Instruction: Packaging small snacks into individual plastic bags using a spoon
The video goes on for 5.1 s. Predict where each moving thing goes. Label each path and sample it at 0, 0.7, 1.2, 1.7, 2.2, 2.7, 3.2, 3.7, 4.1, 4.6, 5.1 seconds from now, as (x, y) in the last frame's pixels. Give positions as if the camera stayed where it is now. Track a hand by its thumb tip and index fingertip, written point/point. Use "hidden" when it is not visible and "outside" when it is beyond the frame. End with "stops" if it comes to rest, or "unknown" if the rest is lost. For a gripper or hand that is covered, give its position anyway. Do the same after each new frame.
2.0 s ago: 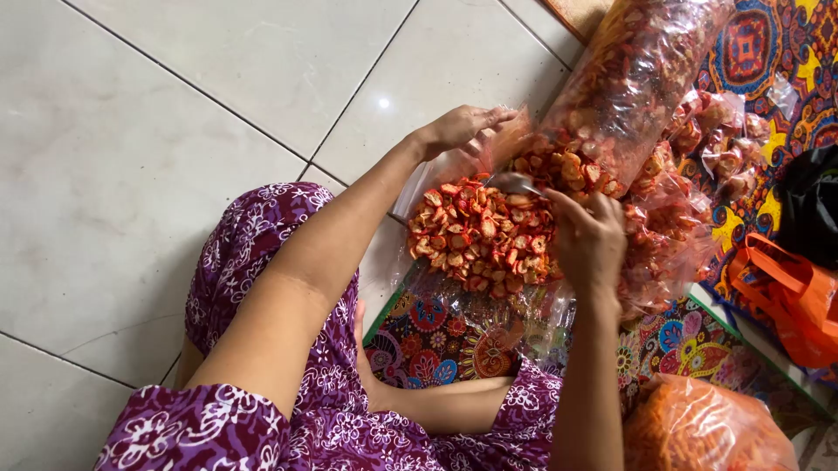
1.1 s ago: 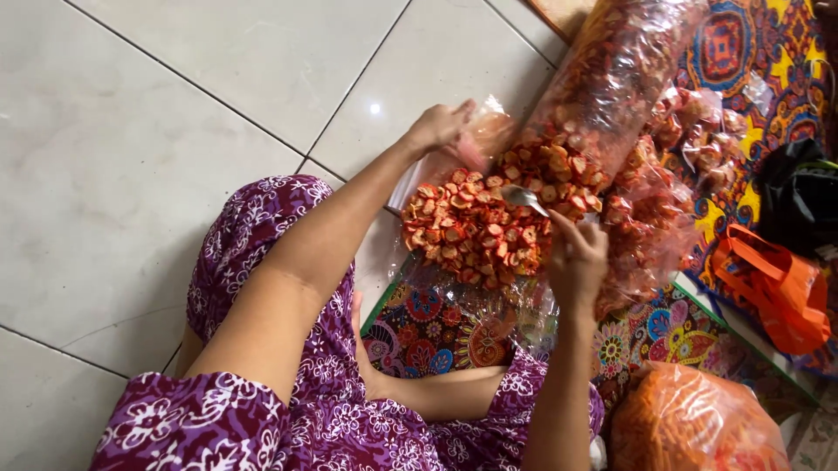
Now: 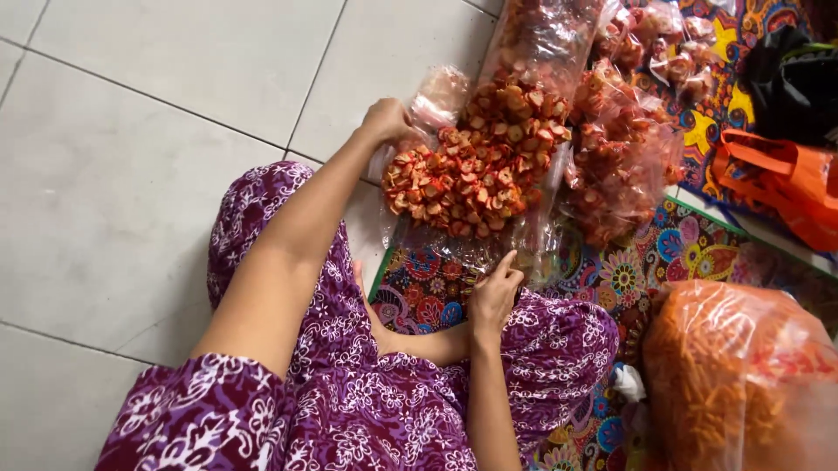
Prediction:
stack of small clear zip bags: (412, 139) (418, 130) (401, 142) (356, 181) (395, 240) (398, 248) (397, 244) (394, 250) (399, 244) (391, 242) (391, 242)
small clear zip bag: hidden hidden hidden hidden hidden hidden hidden hidden (405, 259) (484, 266) (461, 250)
left hand: (426, 147)/(415, 136) (421, 131)/(410, 127) (401, 133)/(387, 125) (350, 155)/(342, 152) (389, 221)/(386, 198) (385, 226)/(382, 233) (389, 239)/(382, 225) (395, 261)/(382, 217) (400, 253)/(382, 217) (452, 265)/(462, 255) (459, 263)/(464, 259)
right hand: (495, 281)/(514, 251) (485, 280)/(509, 254) (374, 266)/(393, 240) (426, 235)/(444, 218) (410, 242)/(446, 213) (414, 279)/(418, 274) (393, 279)/(399, 269) (401, 274)/(400, 270) (413, 272)/(409, 269) (504, 275)/(514, 270) (459, 272)/(471, 258)

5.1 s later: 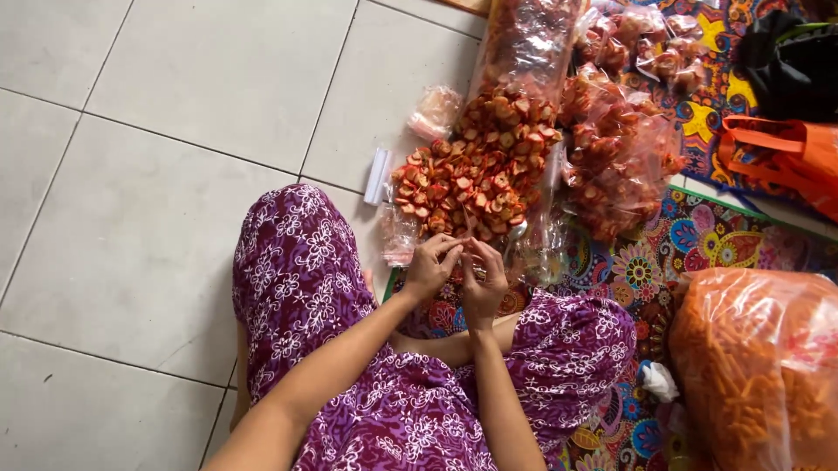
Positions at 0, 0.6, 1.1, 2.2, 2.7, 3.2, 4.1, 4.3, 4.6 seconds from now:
metal spoon: (512, 242) (512, 242) (512, 242) (512, 242) (512, 242) (512, 242) (524, 233) (525, 223) (539, 218)
small clear zip bag: (463, 233) (466, 232) (463, 237) (471, 251) (463, 240) (456, 241) (397, 210) stops
left hand: (463, 247)/(469, 243) (469, 248)/(466, 248) (465, 247)/(456, 256) (449, 238)/(447, 234) (437, 211)/(473, 210) (457, 224)/(445, 203) (370, 185)/(395, 198) (374, 186)/(402, 198) (371, 185)/(397, 193)
right hand: (463, 253)/(472, 237) (469, 261)/(494, 232) (466, 261)/(478, 237) (489, 249)/(504, 257) (469, 252)/(474, 252) (450, 259)/(462, 243) (522, 245)/(518, 232) (517, 222)/(521, 214) (544, 224)/(545, 215)

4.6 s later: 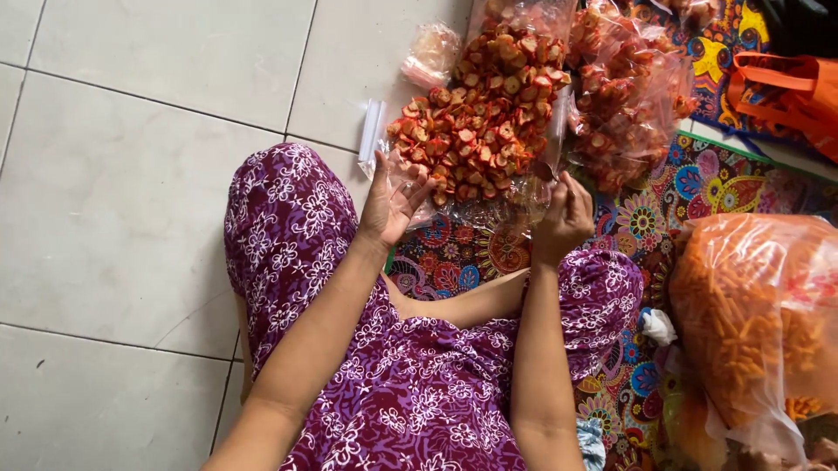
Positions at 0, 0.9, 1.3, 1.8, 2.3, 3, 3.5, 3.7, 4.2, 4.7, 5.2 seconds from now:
metal spoon: (553, 179) (540, 203) (540, 197) (553, 183) (532, 183) (509, 197) (557, 208) (551, 188) (540, 201) (542, 193) (534, 194)
small clear zip bag: (405, 178) (411, 185) (446, 176) (459, 165) (469, 167) (471, 165) (454, 165) (448, 172) (447, 178) (449, 175) (464, 175)
left hand: (373, 150)/(400, 158) (385, 156)/(409, 168) (412, 147)/(436, 156) (422, 139)/(453, 153) (434, 142)/(452, 153) (438, 146)/(458, 149) (447, 144)/(453, 149) (444, 148)/(444, 155) (428, 149)/(442, 160) (433, 148)/(447, 151) (436, 149)/(460, 160)
right hand: (559, 186)/(560, 177) (544, 198)/(554, 195) (556, 202)/(565, 198) (581, 193)/(592, 188) (547, 182)/(551, 170) (520, 208)/(511, 202) (572, 214)/(575, 198) (556, 202)/(555, 190) (549, 208)/(559, 197) (565, 206)/(574, 197) (562, 195)/(566, 178)

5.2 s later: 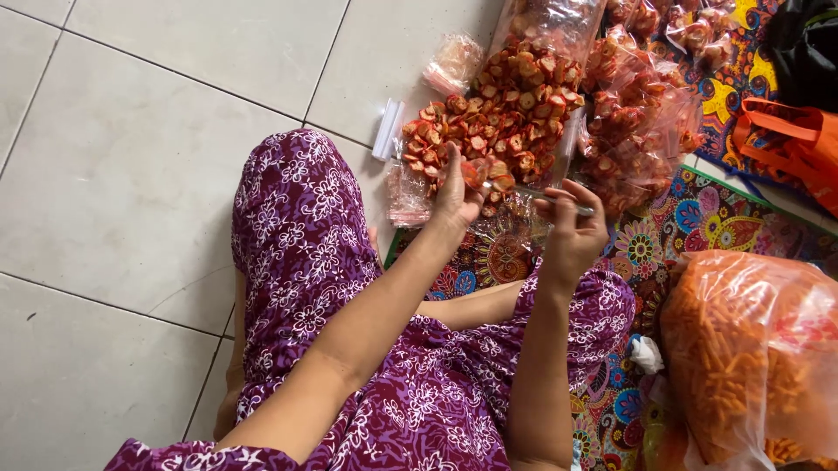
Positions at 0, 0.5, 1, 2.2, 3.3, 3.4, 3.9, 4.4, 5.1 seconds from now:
metal spoon: (537, 194) (512, 192) (501, 196) (537, 234) hidden hidden (496, 226) (496, 226) hidden
small clear zip bag: (470, 175) (478, 174) (489, 170) (472, 134) (480, 180) (479, 182) (504, 187) (478, 203) (470, 190)
left hand: (446, 146)/(468, 162) (455, 146)/(478, 159) (470, 133)/(486, 153) (500, 118)/(475, 122) (460, 156)/(474, 164) (462, 155)/(479, 162) (464, 158)/(463, 149) (485, 218)/(481, 195) (463, 173)/(463, 175)
right hand: (563, 198)/(569, 182) (531, 205)/(526, 193) (517, 216)/(510, 208) (551, 232)/(556, 222) (478, 187)/(488, 190) (483, 186)/(490, 189) (513, 189)/(517, 192) (503, 212)/(500, 208) (474, 217)/(499, 184)

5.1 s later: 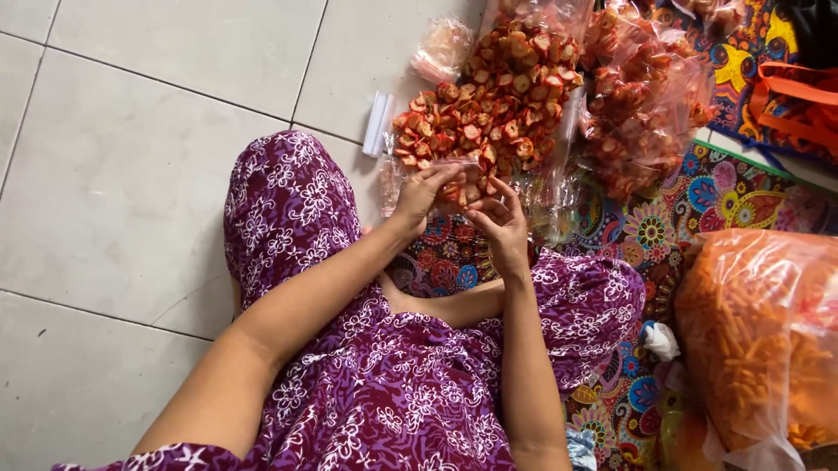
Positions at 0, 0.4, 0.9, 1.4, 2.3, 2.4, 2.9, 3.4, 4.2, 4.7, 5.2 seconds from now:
small clear zip bag: (463, 184) (469, 196) (470, 200) (472, 205) (472, 213) (472, 213) (473, 209) (470, 205) (466, 210) (468, 219) (470, 200)
left hand: (455, 167)/(456, 169) (471, 185)/(469, 178) (471, 182)/(470, 180) (478, 190)/(477, 187) (482, 196)/(478, 193) (480, 195)/(477, 191) (477, 188)/(476, 186) (471, 185)/(472, 185) (460, 179)/(463, 183) (472, 191)/(473, 196) (463, 176)/(467, 181)
right hand: (469, 212)/(494, 177) (483, 199)/(485, 195) (496, 194)/(495, 195) (485, 194)/(484, 195) (482, 199)/(484, 200) (481, 199)/(482, 201) (485, 197)/(484, 199) (484, 197)/(484, 199) (481, 199)/(482, 199) (471, 203)/(471, 206) (486, 200)/(479, 203)

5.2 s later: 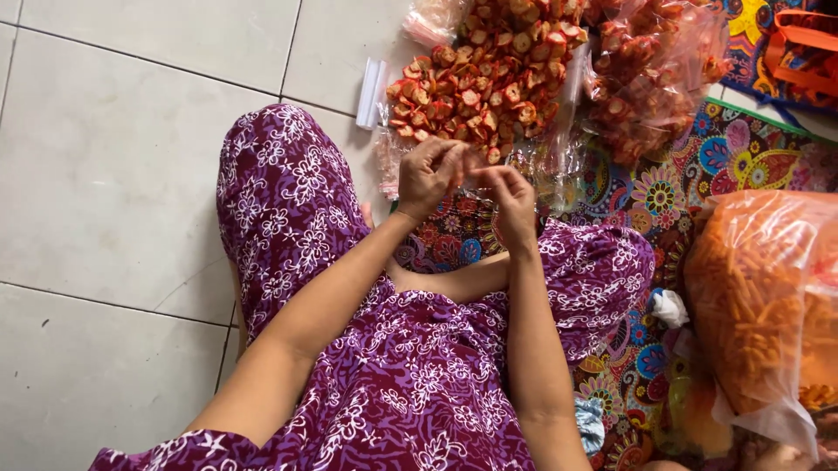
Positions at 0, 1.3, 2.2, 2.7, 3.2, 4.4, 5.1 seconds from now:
stack of small clear zip bags: (388, 165) (405, 175) (399, 172) stops
small clear zip bag: (469, 170) (585, 131) stops
small clear zip bag: hidden (410, 187) (491, 167) (489, 177) (479, 164) (479, 162) (488, 172)
left hand: (460, 145)/(464, 150) (403, 171)/(395, 153) (433, 134)/(435, 127) (485, 173)/(491, 175) (473, 160)/(474, 156) (475, 163)/(475, 168) (485, 178)/(475, 185)
right hand: (486, 170)/(479, 173) (404, 209)/(413, 191) (511, 172)/(515, 166) (480, 176)/(504, 153) (471, 176)/(506, 147) (481, 175)/(522, 140) (502, 171)/(503, 157)

